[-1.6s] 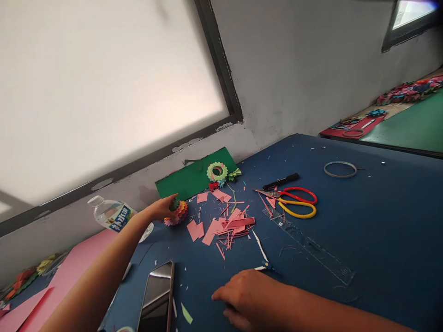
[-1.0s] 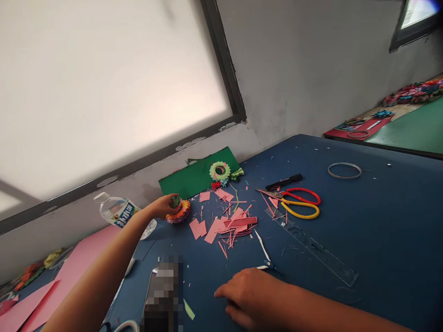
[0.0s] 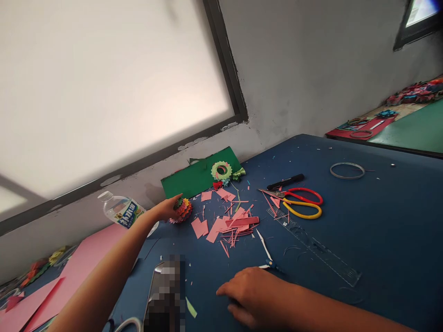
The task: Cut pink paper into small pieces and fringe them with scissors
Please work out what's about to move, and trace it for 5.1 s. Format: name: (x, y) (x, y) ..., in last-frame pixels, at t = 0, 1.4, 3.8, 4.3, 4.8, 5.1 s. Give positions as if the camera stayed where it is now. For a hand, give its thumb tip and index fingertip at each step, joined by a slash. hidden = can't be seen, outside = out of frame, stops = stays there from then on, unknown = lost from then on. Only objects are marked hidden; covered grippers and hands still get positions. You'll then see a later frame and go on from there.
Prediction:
clear plastic ruler: (323, 254) (323, 254) (323, 254) (323, 254) (317, 251) (292, 230)
left hand: (179, 218)/(182, 194) (185, 213)/(185, 209) unknown
right hand: (232, 313)/(216, 296) (233, 312)/(215, 296) (229, 323)/(217, 320) outside (354, 298)/(374, 313) (300, 259)/(301, 264)

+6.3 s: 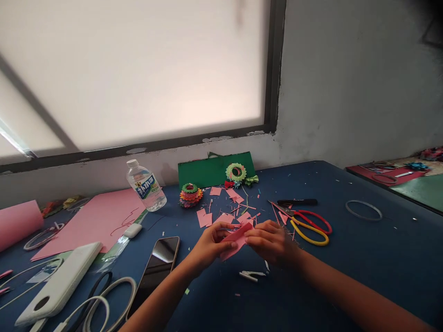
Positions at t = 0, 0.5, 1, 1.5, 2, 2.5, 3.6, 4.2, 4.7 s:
small folded pink paper: (237, 240) (235, 267) (244, 290) (225, 263) (207, 257) (209, 257) (204, 257) (200, 250) (212, 261)
red and yellow scissors: (298, 220) (298, 220) (298, 220) (298, 220) (299, 223) (295, 220) (280, 292) (280, 280) (276, 285)
left hand: (242, 248)/(238, 234) (233, 267)/(239, 267) (238, 297)/(238, 278) (229, 275)/(229, 279) (215, 263)/(215, 259) (216, 265)/(217, 263) (211, 272)/(208, 272) (208, 264)/(208, 253) (218, 278)/(217, 273)
right hand: (255, 246)/(246, 247) (244, 253)/(242, 233) (245, 284)/(246, 263) (262, 250)/(264, 251) (295, 224)/(302, 219) (302, 227)/(305, 221) (305, 292)/(291, 316) (308, 278)/(296, 308) (300, 290)/(282, 309)

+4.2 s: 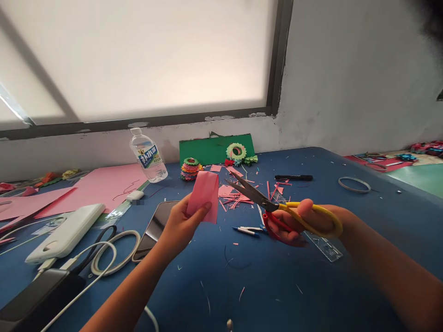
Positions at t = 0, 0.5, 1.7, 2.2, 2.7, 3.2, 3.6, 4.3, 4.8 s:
small folded pink paper: (205, 196) (216, 205) (200, 221) (203, 230) (201, 219) (197, 212) (207, 228) (195, 220) (191, 224)
red and yellow scissors: (278, 210) (274, 212) (257, 236) (263, 239) (257, 241) (252, 239) (259, 229) (270, 233) (267, 237)
left hand: (212, 204)/(212, 201) (221, 216)/(219, 216) (212, 216)/(214, 232) (211, 212)/(219, 236) (211, 209)/(211, 235) (206, 208)/(196, 234) (218, 225)/(209, 250) (201, 205)/(213, 227) (198, 199)/(214, 218)
right hand: (304, 200)/(290, 236) (296, 208)/(278, 237) (285, 224)/(267, 268) (284, 221)/(266, 278) (280, 233)/(254, 272) (271, 235)/(256, 266) (276, 225)/(260, 251) (294, 222)/(280, 263) (295, 229)/(276, 264)

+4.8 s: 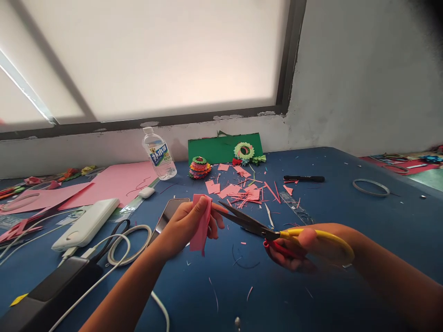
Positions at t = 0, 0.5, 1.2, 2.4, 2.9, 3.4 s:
small folded pink paper: (201, 221) (203, 222) (208, 234) (220, 241) (219, 226) (216, 220)
red and yellow scissors: (278, 238) (276, 240) (282, 240) (342, 169) (305, 181) (321, 180)
left hand: (208, 197)/(223, 216) (210, 198)/(224, 217) (224, 222)/(227, 246) (234, 222)/(239, 250) (225, 214)/(231, 214) (225, 207)/(228, 213)
right hand: (308, 231)/(286, 266) (308, 234)/(283, 268) (307, 221)/(295, 273) (382, 149)/(334, 196) (301, 181)/(307, 181) (322, 180)/(331, 182)

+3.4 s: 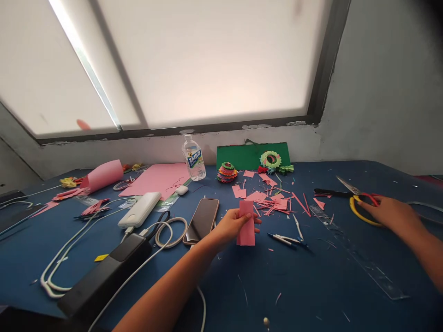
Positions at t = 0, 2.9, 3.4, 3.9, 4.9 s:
large pink paper sheet: (158, 180) (164, 177) (150, 164) (173, 175) (267, 222)
left hand: (255, 212)/(257, 218) (146, 179)/(141, 178) (131, 168)/(125, 169) unknown

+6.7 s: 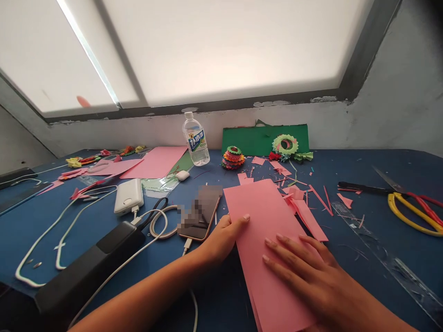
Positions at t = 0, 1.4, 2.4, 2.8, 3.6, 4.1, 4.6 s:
large pink paper sheet: (269, 249) (287, 258) (283, 249) (283, 250) (281, 235) (284, 255) (291, 270)
left hand: (254, 215)/(260, 217) (262, 228)/(270, 235) (263, 229)/(270, 235) (263, 230)/(269, 234) (250, 226)/(253, 221) (242, 231)/(246, 208) (243, 231)/(246, 210)
right hand: (290, 319)/(264, 260) (305, 238)/(297, 214) (307, 238)/(293, 213) (306, 236)/(294, 211) (302, 232)/(290, 211) (301, 248)/(294, 210) (303, 249)/(293, 217)

